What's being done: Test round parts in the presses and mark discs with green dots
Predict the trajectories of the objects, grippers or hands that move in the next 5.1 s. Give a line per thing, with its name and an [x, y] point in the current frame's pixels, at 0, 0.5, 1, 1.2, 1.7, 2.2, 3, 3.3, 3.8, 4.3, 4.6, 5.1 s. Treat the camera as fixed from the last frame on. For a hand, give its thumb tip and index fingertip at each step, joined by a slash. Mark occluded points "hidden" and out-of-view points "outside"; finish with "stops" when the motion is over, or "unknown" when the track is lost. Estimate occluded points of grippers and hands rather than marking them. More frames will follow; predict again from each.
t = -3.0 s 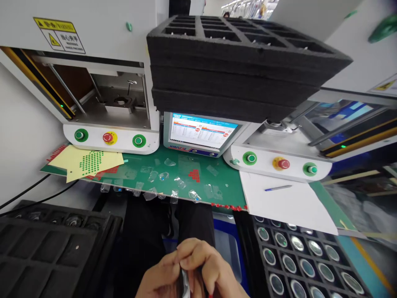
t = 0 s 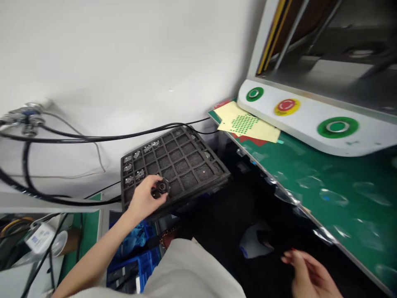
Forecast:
round silver smartwatch body: [161, 189] [278, 236] [304, 273] [313, 283] [351, 289] [349, 297] outside outside [355, 290] outside outside outside
left hand: [161, 192]/[160, 181] [272, 236]/[299, 233] [296, 286]/[313, 279] outside outside outside outside [359, 277]/outside outside outside outside [378, 295]/outside

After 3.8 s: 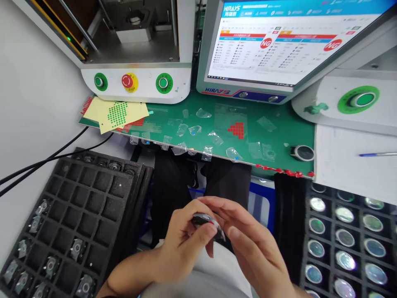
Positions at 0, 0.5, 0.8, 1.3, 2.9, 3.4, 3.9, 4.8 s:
round silver smartwatch body: [208, 226] [216, 228] [219, 228] [223, 249] [248, 283] [248, 282] [240, 268] [225, 258]
left hand: [215, 226]/[219, 233] [223, 230]/[236, 226] [224, 227]/[241, 217] [211, 222]/[231, 236] [219, 244]/[245, 267] [215, 239]/[239, 257] [208, 224]/[227, 260] [203, 209]/[220, 260]
right hand: [229, 224]/[212, 204] [226, 220]/[212, 211] [228, 220]/[211, 212] [212, 269]/[250, 240] unknown

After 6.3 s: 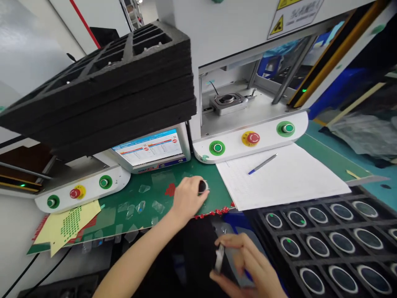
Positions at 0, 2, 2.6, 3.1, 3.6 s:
round silver smartwatch body: [202, 186] [158, 196] [158, 196] [157, 195] [154, 194]
round silver smartwatch body: [220, 257] [200, 184] stops
round silver smartwatch body: [226, 99] hidden [216, 181] [211, 184] hidden

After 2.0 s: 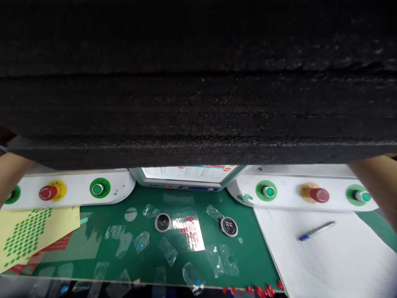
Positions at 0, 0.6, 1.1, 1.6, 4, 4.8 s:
round silver smartwatch body: hidden [273, 245] [259, 244] hidden [258, 240] [258, 240]

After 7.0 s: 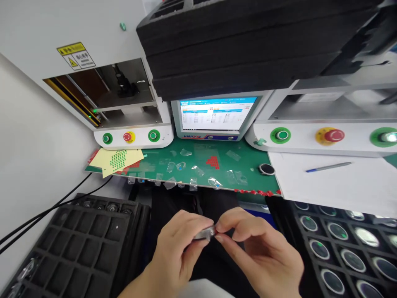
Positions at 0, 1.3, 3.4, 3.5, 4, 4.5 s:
round silver smartwatch body: [267, 169] [267, 169] [267, 169] [267, 169] [267, 162] [214, 182]
left hand: [204, 238]/[217, 228] [191, 233]/[203, 221] outside unknown
right hand: [221, 233]/[235, 245] [216, 233]/[222, 263] [216, 211]/[215, 213] [219, 218]/[218, 214] [220, 219]/[221, 212] [246, 208]/[253, 210]

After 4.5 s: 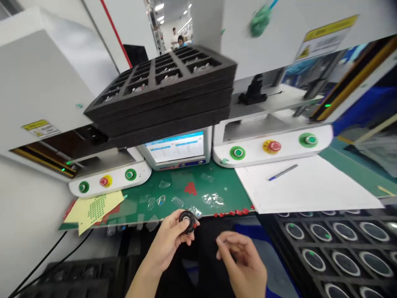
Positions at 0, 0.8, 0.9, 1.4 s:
round silver smartwatch body: [187, 220] [155, 292] [153, 295] [155, 292]
left hand: [194, 216]/[194, 220] [155, 295]/[155, 287] [152, 297]/[151, 289] [154, 297]/[155, 287]
right hand: [219, 245]/[227, 245] [169, 294]/outside [167, 294]/outside [171, 294]/outside

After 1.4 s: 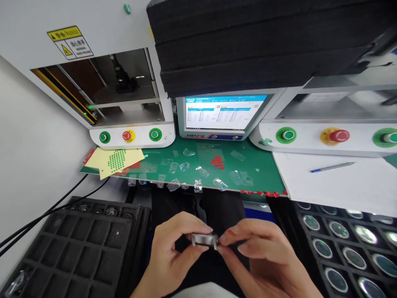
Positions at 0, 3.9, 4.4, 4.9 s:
left hand: [205, 243]/[211, 235] outside outside [73, 288]/outside

